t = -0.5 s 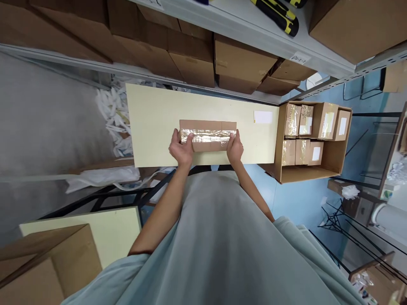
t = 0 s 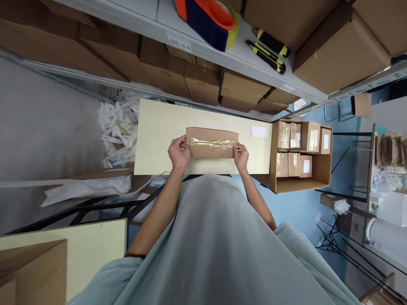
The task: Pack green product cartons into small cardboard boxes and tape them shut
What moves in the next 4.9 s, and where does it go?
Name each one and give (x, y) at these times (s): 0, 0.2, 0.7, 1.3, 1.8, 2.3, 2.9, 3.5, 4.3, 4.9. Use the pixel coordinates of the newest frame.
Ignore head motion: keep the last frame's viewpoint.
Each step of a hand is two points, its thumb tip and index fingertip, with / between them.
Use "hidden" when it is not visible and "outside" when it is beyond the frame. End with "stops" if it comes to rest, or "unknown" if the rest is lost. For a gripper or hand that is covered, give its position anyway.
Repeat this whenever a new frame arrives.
small cardboard box: (212, 142) (208, 124) (196, 131) (190, 127) stops
orange and blue tape dispenser: (209, 19) (209, 19) (209, 19) (206, 10) (201, 7) (225, 138) (228, 151) (243, 157) (240, 160) (240, 148)
left hand: (187, 142)/(186, 135) (180, 133)/(179, 125) (169, 139)/(167, 128) (192, 63)/(197, 43) (195, 104)/(199, 95) (226, 156)/(222, 151) (223, 165)/(214, 154) (227, 176)/(231, 169) (223, 180)/(227, 180) (206, 154)/(205, 157)
right hand: (236, 142)/(233, 142) (231, 136)/(230, 135) (217, 144)/(220, 137) (209, 29)/outside (204, 29)/(211, 18) (227, 151)/(221, 144) (230, 165)/(227, 156) (245, 167)/(244, 163) (243, 171)/(241, 164) (241, 156)/(243, 151)

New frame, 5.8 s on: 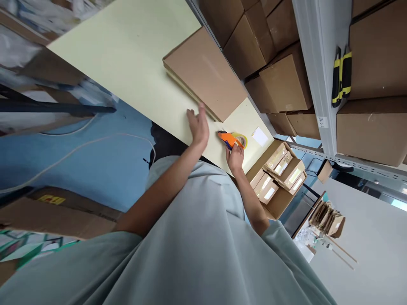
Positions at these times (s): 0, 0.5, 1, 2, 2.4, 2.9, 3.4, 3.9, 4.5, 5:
small cardboard box: (204, 78) (208, 77) (209, 85) (199, 92) (195, 96) (198, 100) (198, 103) (193, 98) (199, 103) (198, 103)
orange and blue tape dispenser: (231, 140) (216, 141) (213, 146) (209, 133) (208, 137) (238, 153) (228, 136) (219, 141) (236, 150) (238, 133)
right hand: (227, 147)/(232, 144) (210, 148)/(215, 146) (208, 155)/(213, 151) (212, 143)/(209, 137) (202, 145)/(196, 139) (234, 159)/(235, 154) (230, 144)/(226, 137) (219, 150)/(216, 143) (235, 156)/(231, 151) (232, 137)/(238, 135)

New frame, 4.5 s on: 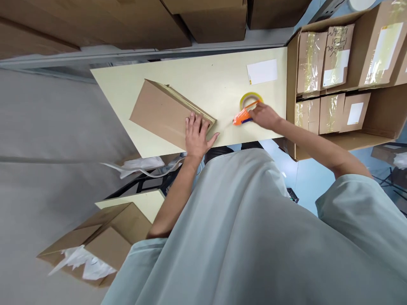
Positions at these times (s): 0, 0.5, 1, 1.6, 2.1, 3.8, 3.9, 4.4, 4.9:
small cardboard box: (170, 114) (171, 115) (160, 117) (145, 138) (145, 138) (164, 115) (163, 115) (162, 112) (159, 109)
orange and blue tape dispenser: (247, 109) (228, 94) (208, 73) hidden hidden hidden hidden hidden hidden
left hand: (217, 132)/(211, 123) (212, 127)/(211, 121) (210, 122)/(206, 111) unknown
right hand: (250, 116)/(246, 114) (225, 106)/(232, 95) (201, 83)/(217, 80) unknown

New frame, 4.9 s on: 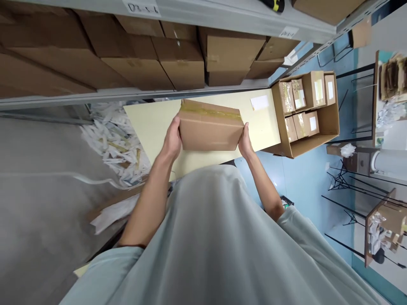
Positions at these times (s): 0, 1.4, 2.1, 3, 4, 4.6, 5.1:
small cardboard box: (211, 126) (215, 117) (219, 120) stops
right hand: (247, 121)/(230, 120) (242, 129)/(238, 117) (252, 109)/(247, 104) (262, 99)/(258, 101) (273, 98)/(268, 102) (271, 102)/(268, 107) (269, 108)/(266, 115)

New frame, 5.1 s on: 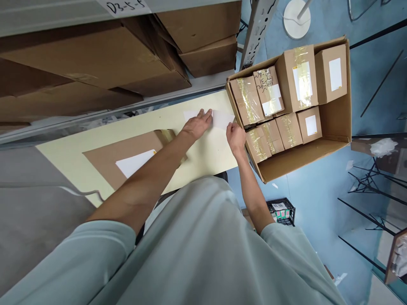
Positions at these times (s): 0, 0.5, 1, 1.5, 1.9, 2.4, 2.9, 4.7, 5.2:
white shipping label: (223, 119) (228, 124) (234, 125) (183, 150) (140, 193) (45, 242) outside outside (6, 257)
left hand: (203, 126)/(214, 117) (203, 126)/(214, 117) (217, 123)/(219, 107) (166, 187)/(178, 176) (113, 215)/(124, 212) outside/(49, 252) outside outside outside
right hand: (229, 121)/(228, 130) (236, 127)/(233, 135) (236, 137)/(235, 136) (183, 175)/(182, 165) (134, 208)/(136, 195) outside/(76, 248) outside/(6, 281) outside outside/(15, 272)

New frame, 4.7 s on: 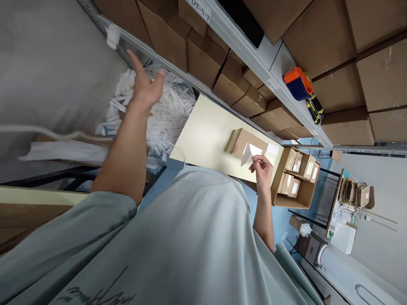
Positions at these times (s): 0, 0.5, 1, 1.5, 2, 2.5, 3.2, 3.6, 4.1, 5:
white shipping label: (251, 153) (248, 155) (251, 155) (258, 161) (261, 165) (261, 162) (259, 166) (259, 165) (256, 155) (252, 152)
left hand: (166, 76)/(144, 57) (244, 150)/(239, 152) (250, 157)/(241, 157) (258, 163)/(249, 163) (266, 169)/(257, 168) (254, 165)/(249, 164) (252, 164)/(248, 163) (252, 164)/(247, 163) (249, 152)/(246, 151) (244, 149)/(244, 149)
right hand: (254, 156)/(253, 160) (246, 159)/(244, 162) (248, 166)/(244, 168) (263, 166)/(258, 169) (261, 168)/(259, 170) (266, 169)/(264, 172) (273, 171)/(270, 169) (271, 167)/(266, 167) (264, 159)/(263, 161) (258, 156)/(257, 158)

